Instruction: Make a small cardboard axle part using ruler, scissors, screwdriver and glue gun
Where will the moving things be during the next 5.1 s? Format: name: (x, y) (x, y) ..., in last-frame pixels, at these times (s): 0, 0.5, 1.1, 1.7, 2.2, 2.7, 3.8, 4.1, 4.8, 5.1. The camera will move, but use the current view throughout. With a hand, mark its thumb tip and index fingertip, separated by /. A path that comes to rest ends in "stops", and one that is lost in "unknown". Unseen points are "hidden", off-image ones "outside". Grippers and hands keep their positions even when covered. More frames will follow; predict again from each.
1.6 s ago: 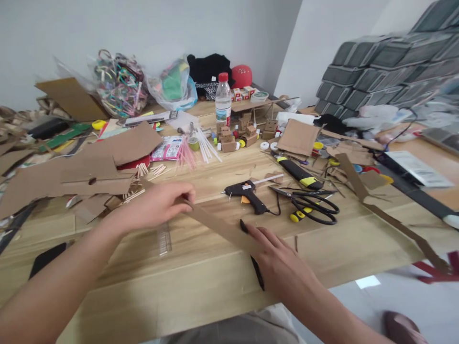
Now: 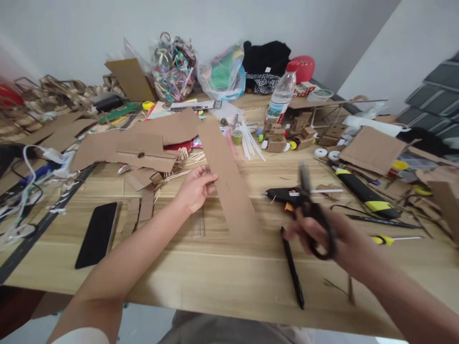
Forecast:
long brown cardboard strip: (229, 179) (227, 166) (208, 148) (207, 151) (210, 153) (210, 154) (210, 152) (210, 151) (210, 149) (211, 146)
black scissors: (310, 210) (271, 191) (266, 202) (252, 229) stops
left hand: (219, 176)/(211, 170) (229, 180)/(223, 184) (235, 189)/(225, 185) (236, 189)/(222, 186) (240, 195)/(225, 188) stops
right hand: (299, 216)/(306, 232) (242, 205)/(260, 205) (260, 209)/(258, 220) (242, 231)/(247, 241) (244, 229)/(252, 241) (239, 228)/(252, 242) (240, 225)/(257, 243) (247, 229)/(255, 244) stops

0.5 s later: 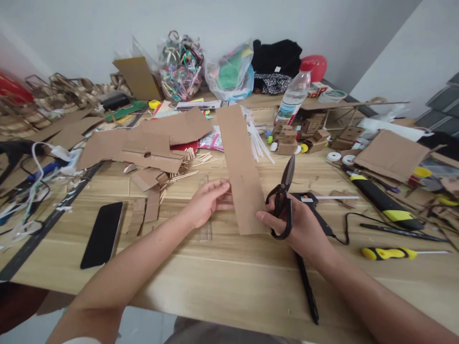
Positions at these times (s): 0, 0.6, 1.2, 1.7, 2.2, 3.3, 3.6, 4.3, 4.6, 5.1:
long brown cardboard strip: (242, 170) (222, 151) (222, 154) (225, 156) (224, 157) (224, 155) (225, 154) (225, 152) (227, 149) (230, 146)
black scissors: (283, 196) (277, 207) (263, 236) (265, 235) (266, 235) (267, 235) (267, 234) (266, 235) stops
left hand: (239, 183)/(232, 187) (247, 194)/(234, 188) (248, 194)/(231, 189) (252, 201)/(234, 192) (251, 202)/(235, 193) (251, 200)/(236, 193) (252, 202)/(237, 192) (252, 203)/(236, 192) (253, 202)/(236, 192) (256, 201)/(236, 192)
right hand: (253, 210)/(271, 211) (276, 218)/(269, 227) (256, 240)/(258, 249) (258, 238)/(263, 249) (251, 236)/(263, 250) (254, 234)/(269, 252) (262, 239)/(266, 253) (263, 238)/(269, 254) (262, 236)/(268, 251) (253, 239)/(258, 252)

